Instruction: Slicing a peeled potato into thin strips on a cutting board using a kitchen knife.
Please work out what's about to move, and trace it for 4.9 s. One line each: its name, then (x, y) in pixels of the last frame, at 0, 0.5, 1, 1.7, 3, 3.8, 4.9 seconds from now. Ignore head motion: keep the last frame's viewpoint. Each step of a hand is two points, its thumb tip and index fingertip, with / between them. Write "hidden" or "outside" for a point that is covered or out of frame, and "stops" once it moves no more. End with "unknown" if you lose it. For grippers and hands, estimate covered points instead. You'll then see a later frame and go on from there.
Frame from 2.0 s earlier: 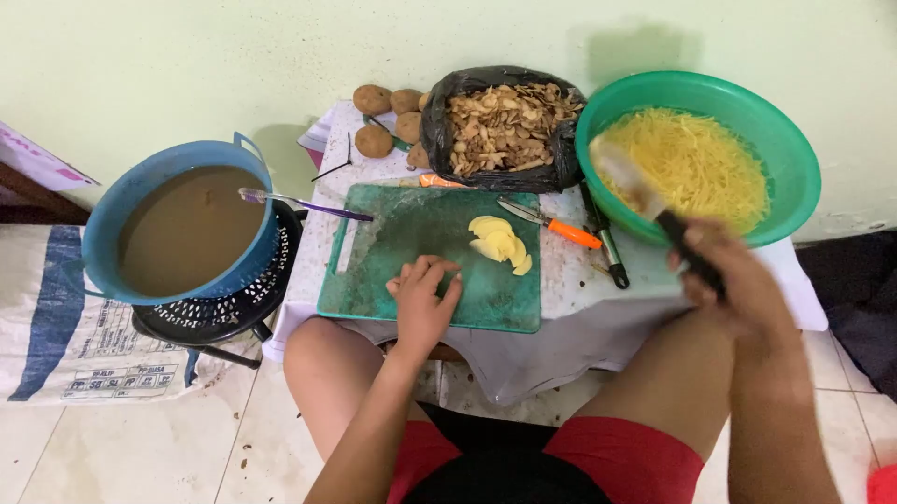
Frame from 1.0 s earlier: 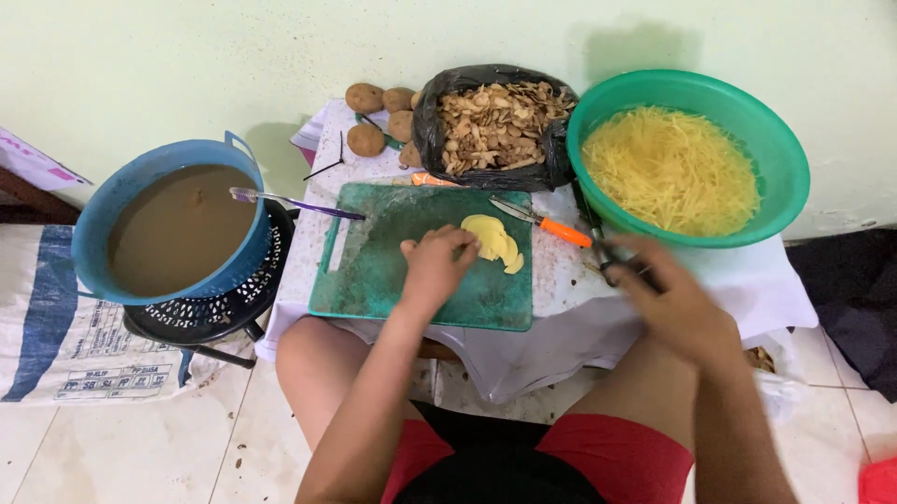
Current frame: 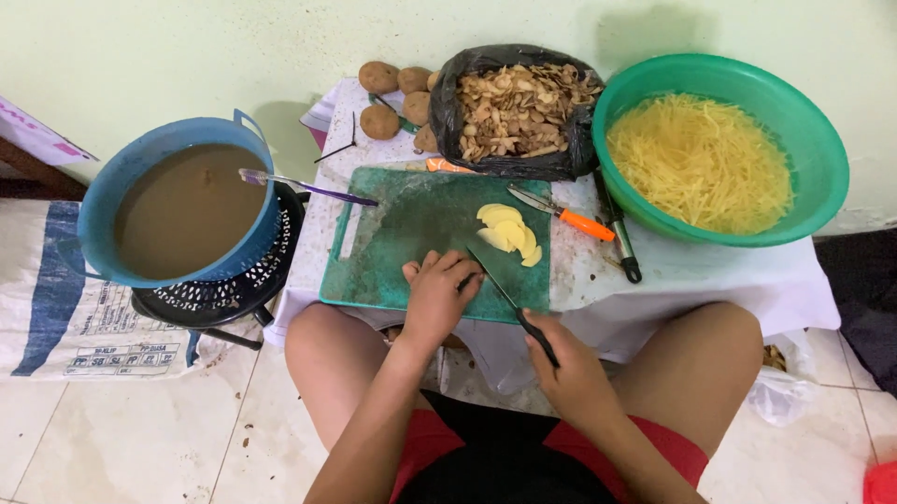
black-handled kitchen knife: (514, 308) (530, 326) (529, 324) (522, 315) (547, 311) (699, 169) (542, 293)
left hand: (478, 280)/(479, 273) (479, 282)/(478, 274) (479, 282)/(477, 276) (474, 283)/(473, 275) (477, 277)/(482, 273) (511, 249)/(494, 225) (471, 254)/(466, 248)
right hand: (529, 347)/(527, 317) (546, 367)/(545, 335) (545, 367)/(544, 332) (537, 350)/(533, 325) (582, 322)/(566, 313) (716, 195)/(713, 174) (558, 322)/(548, 290)

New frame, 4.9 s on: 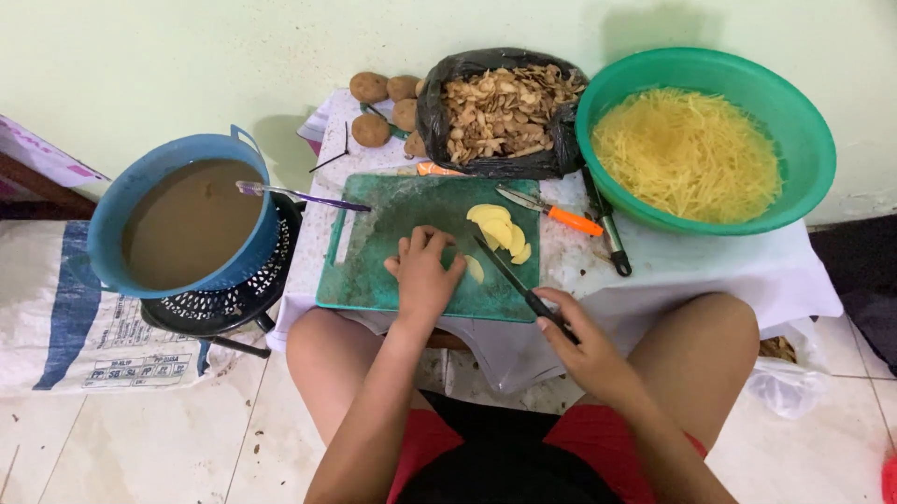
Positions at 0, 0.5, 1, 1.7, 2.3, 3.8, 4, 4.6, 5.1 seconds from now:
black-handled kitchen knife: (527, 291) (519, 308) (523, 320) (509, 309) (512, 305) (538, 340) (532, 324) (505, 304) (549, 317)
left hand: (458, 255)/(454, 250) (472, 275)/(469, 264) (473, 273)/(468, 264) (469, 273)/(466, 267) stops
right hand: (544, 319)/(534, 288) (533, 344)/(527, 313) (538, 359)/(534, 328) (522, 345)/(519, 317) (528, 338)/(521, 312) (564, 382)/(558, 349) (556, 360)/(548, 332) (522, 335)/(517, 307) (586, 346)/(570, 320)

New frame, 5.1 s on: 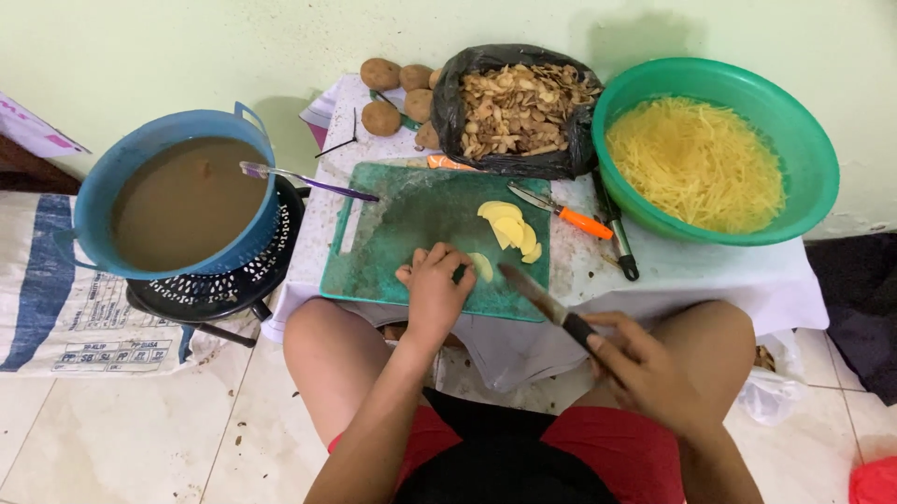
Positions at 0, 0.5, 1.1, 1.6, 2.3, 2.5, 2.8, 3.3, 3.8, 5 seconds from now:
black-handled kitchen knife: (559, 315) (550, 304) (691, 166) (708, 175) (549, 289) (535, 310) (529, 315) (525, 315) stops
left hand: (472, 271)/(469, 265) (473, 263)/(475, 264) (525, 239)/(502, 231) (511, 240)/(497, 224) (472, 254)/(473, 252) (472, 268)/(473, 247) (480, 279)/(482, 267) (479, 280)/(480, 268) stops
right hand: (596, 345)/(579, 319) (585, 313)/(565, 304) (708, 191)/(712, 173) (728, 206)/(734, 184) (576, 321)/(568, 291) (554, 344)/(546, 315) (546, 353)/(536, 319) (539, 355)/(531, 324) stops

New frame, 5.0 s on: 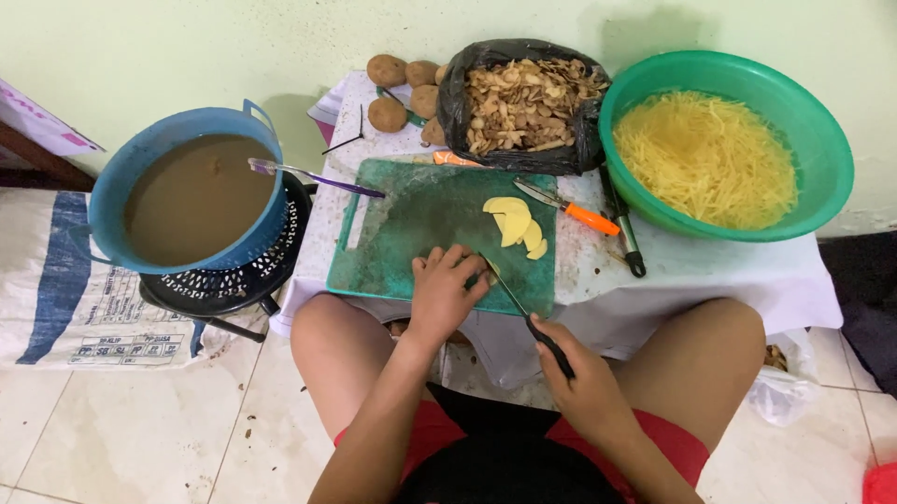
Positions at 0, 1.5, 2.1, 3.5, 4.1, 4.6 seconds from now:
black-handled kitchen knife: (527, 316) (535, 310) (526, 302) (525, 308) (557, 348) (524, 309)
right hand: (539, 357)/(536, 324) (556, 349)/(547, 319) (543, 336)/(534, 309) (541, 343)/(532, 312) (585, 390)/(572, 357) (540, 343)/(532, 314)

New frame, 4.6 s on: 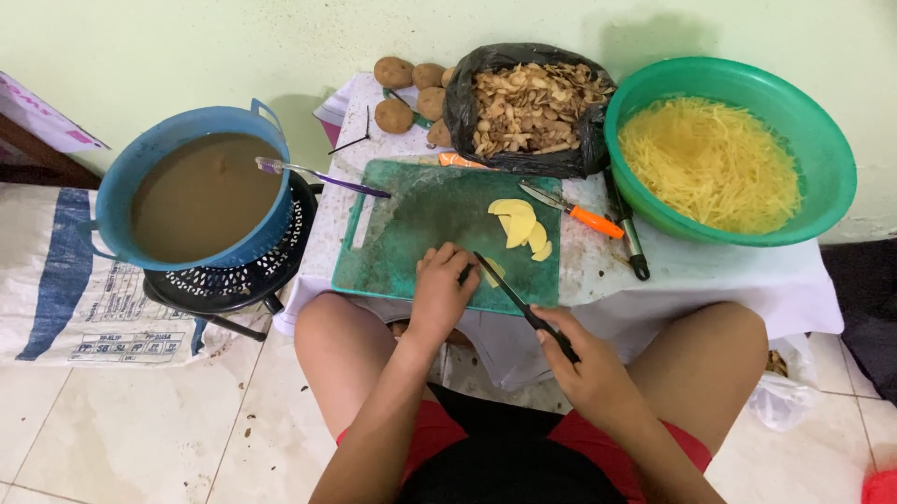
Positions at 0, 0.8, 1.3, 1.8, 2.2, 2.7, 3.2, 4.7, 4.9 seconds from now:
black-handled kitchen knife: (527, 309) (543, 314) (526, 312) (573, 330) (552, 318) (552, 316) (740, 168) (656, 227) (654, 235)
thin yellow potato slice: (492, 273) (491, 273) (491, 274) (490, 272) (490, 272) (489, 274) (703, 95) hidden hidden
left hand: (476, 273)/(476, 265) (478, 277)/(477, 268) (476, 276)/(476, 268) (478, 280)/(475, 271) (481, 279)/(480, 273) (474, 280)/(479, 274) (464, 270)/(465, 260) (525, 243)/(510, 222) (520, 235)/(510, 229)
right hand: (542, 344)/(534, 315) (566, 351)/(555, 323) (540, 346)/(533, 318) (611, 366)/(594, 334) (593, 337)/(568, 321) (591, 332)/(568, 319) (770, 200)/(770, 181) (677, 265)/(674, 239) (676, 274)/(674, 245)

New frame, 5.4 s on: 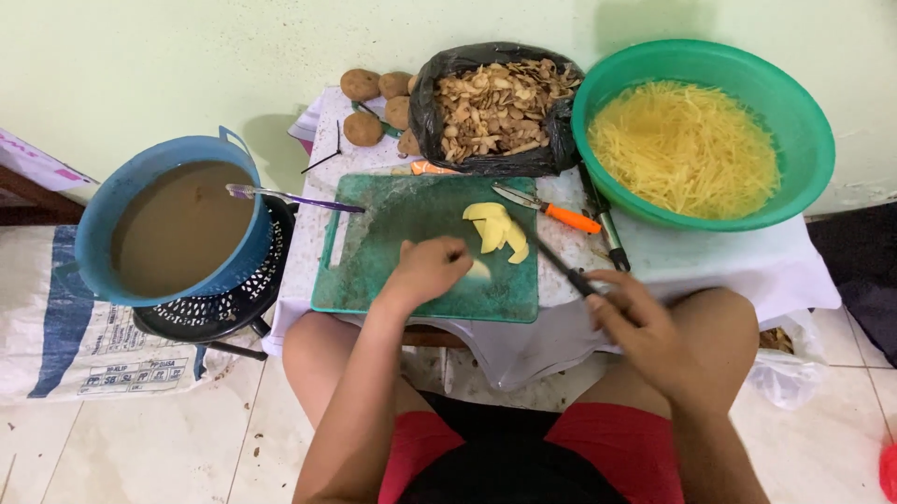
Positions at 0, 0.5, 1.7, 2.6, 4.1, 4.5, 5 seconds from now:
black-handled kitchen knife: (566, 270) (515, 320) (524, 335) (528, 340) (495, 311) (530, 353) (497, 311)
left hand: (470, 253)/(467, 261) (464, 278)/(463, 267) (464, 283)/(463, 273) (465, 281)/(461, 273) stops
right hand: (595, 302)/(586, 276) (533, 361)/(525, 327) (542, 378)/(534, 342) (548, 382)/(541, 346) (507, 348)/(503, 317) (554, 397)/(546, 363) (512, 347)/(507, 315)

